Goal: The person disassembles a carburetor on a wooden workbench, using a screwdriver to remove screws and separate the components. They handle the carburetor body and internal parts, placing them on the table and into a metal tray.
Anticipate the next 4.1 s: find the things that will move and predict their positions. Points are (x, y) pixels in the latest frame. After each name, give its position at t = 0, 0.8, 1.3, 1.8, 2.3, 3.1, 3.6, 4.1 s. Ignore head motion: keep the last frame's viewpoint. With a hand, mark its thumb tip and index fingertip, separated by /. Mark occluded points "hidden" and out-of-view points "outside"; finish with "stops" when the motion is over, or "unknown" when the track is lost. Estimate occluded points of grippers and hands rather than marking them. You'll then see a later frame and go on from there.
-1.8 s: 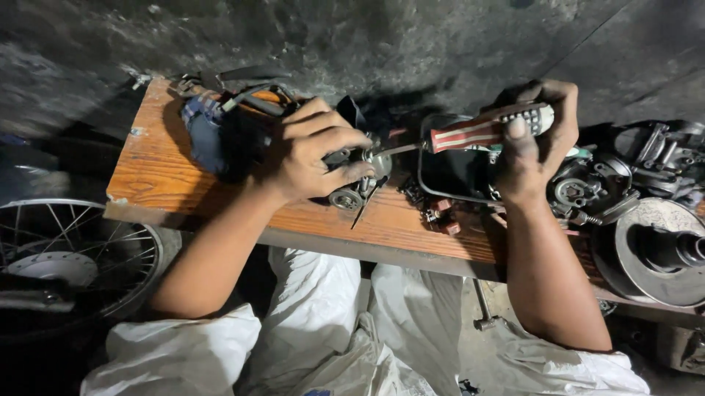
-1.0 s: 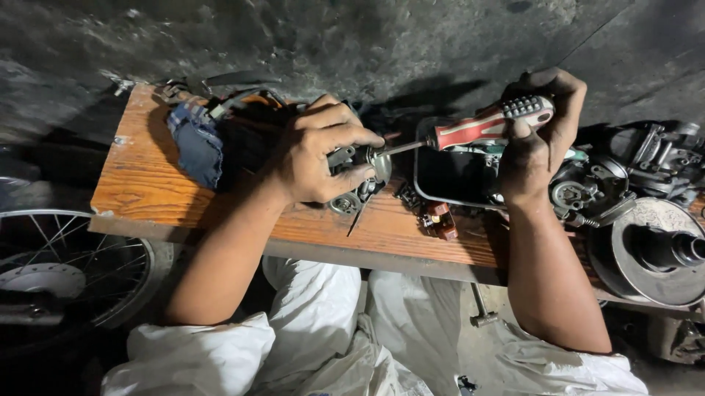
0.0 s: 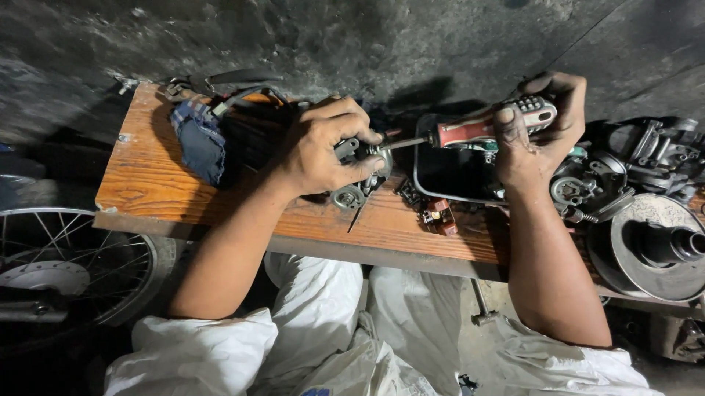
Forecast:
right hand: (507, 114)/(531, 95) (514, 115)/(530, 95) (520, 113)/(530, 91) (520, 116)/(538, 75) (521, 122)/(536, 69) (518, 123)/(533, 82) (521, 127)/(531, 78) (519, 114)/(519, 86)

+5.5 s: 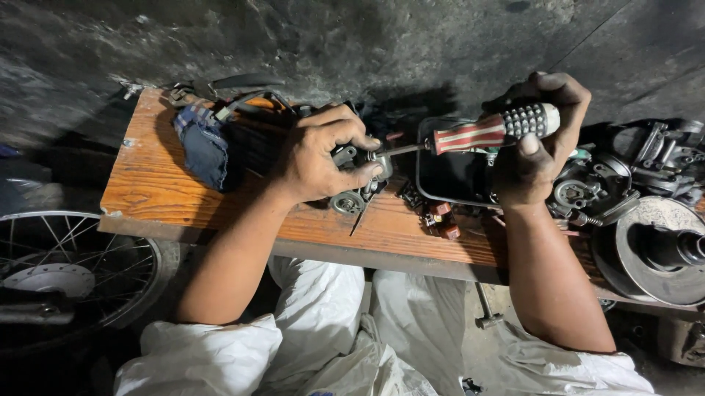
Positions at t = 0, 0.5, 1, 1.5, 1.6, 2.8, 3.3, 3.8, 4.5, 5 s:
right hand: (525, 138)/(543, 86) (520, 134)/(530, 98) (514, 127)/(528, 97) (509, 132)/(529, 97) (511, 132)/(526, 101) (503, 131)/(525, 99) (513, 131)/(532, 84) (523, 122)/(524, 91) (514, 128)/(527, 81) (501, 129)/(523, 96)

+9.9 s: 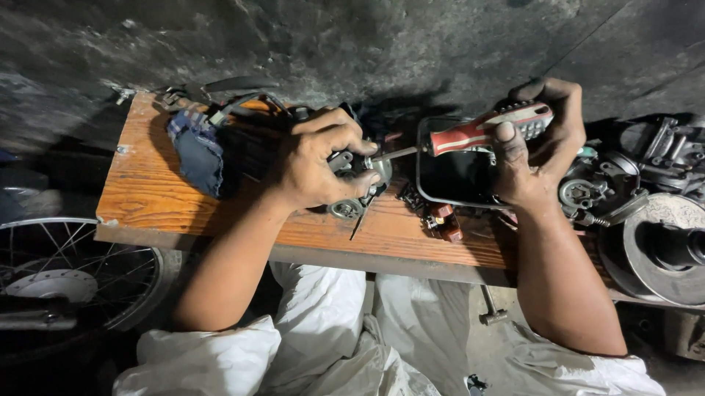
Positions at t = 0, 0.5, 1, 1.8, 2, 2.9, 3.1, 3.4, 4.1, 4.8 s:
red and white striped screwdriver: (465, 136) (463, 136) (470, 137) (471, 138) (470, 146) (448, 136) (449, 138) (447, 137) (443, 136) (441, 137)
left hand: (377, 173)/(366, 153) (373, 174)/(364, 154) (377, 170)/(367, 154) (376, 172)/(365, 154) (379, 172)/(369, 153) (347, 197)/(357, 138) (348, 200)/(360, 140) (354, 177)/(357, 146) (359, 129)/(347, 127) (300, 97)/(312, 90)
right hand: (505, 127)/(524, 100) (509, 135)/(522, 88) (511, 132)/(522, 109) (512, 128)/(520, 109) (519, 141)/(530, 115) (448, 148)/(477, 119) (444, 147)/(472, 122) (441, 147)/(474, 121) (438, 149)/(466, 122) (435, 148)/(464, 122)

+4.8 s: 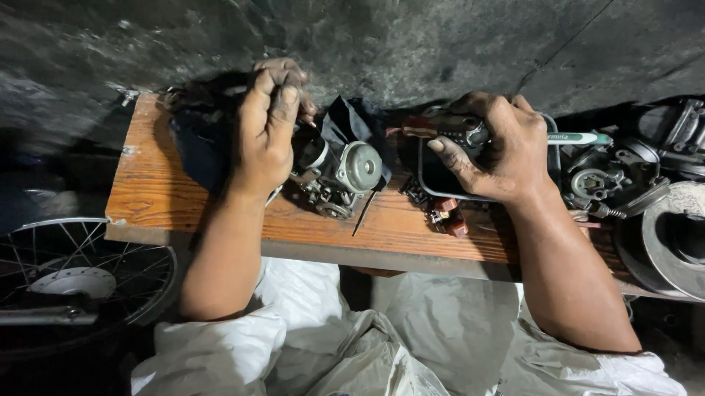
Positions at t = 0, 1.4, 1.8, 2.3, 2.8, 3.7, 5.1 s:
left hand: (291, 91)/(304, 84) (337, 163)/(339, 159) (346, 204)/(343, 193) (345, 194)/(337, 155) (339, 173)/(335, 165) (340, 178)/(350, 176) (332, 198)/(325, 182)

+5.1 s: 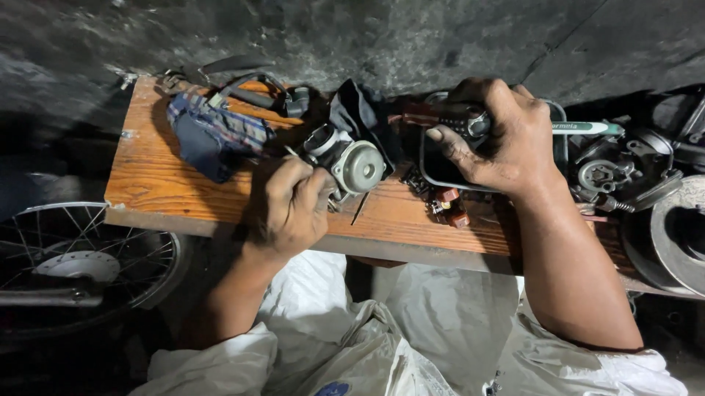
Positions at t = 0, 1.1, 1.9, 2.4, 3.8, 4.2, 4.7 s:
metal carburetor body: (344, 164) (345, 169) (330, 170) (337, 166) (328, 148) (335, 153) (338, 159)
left hand: (330, 187)/(323, 171) (315, 209)/(316, 202) (271, 178)/(279, 176) (308, 178)/(289, 122) (342, 172)/(306, 114) (346, 181)/(335, 152) (355, 224)/(336, 175)
right hand: (436, 129)/(463, 99) (437, 126)/(464, 98) (436, 127)/(463, 96) (437, 129)/(462, 97) (436, 128)/(454, 90) stops

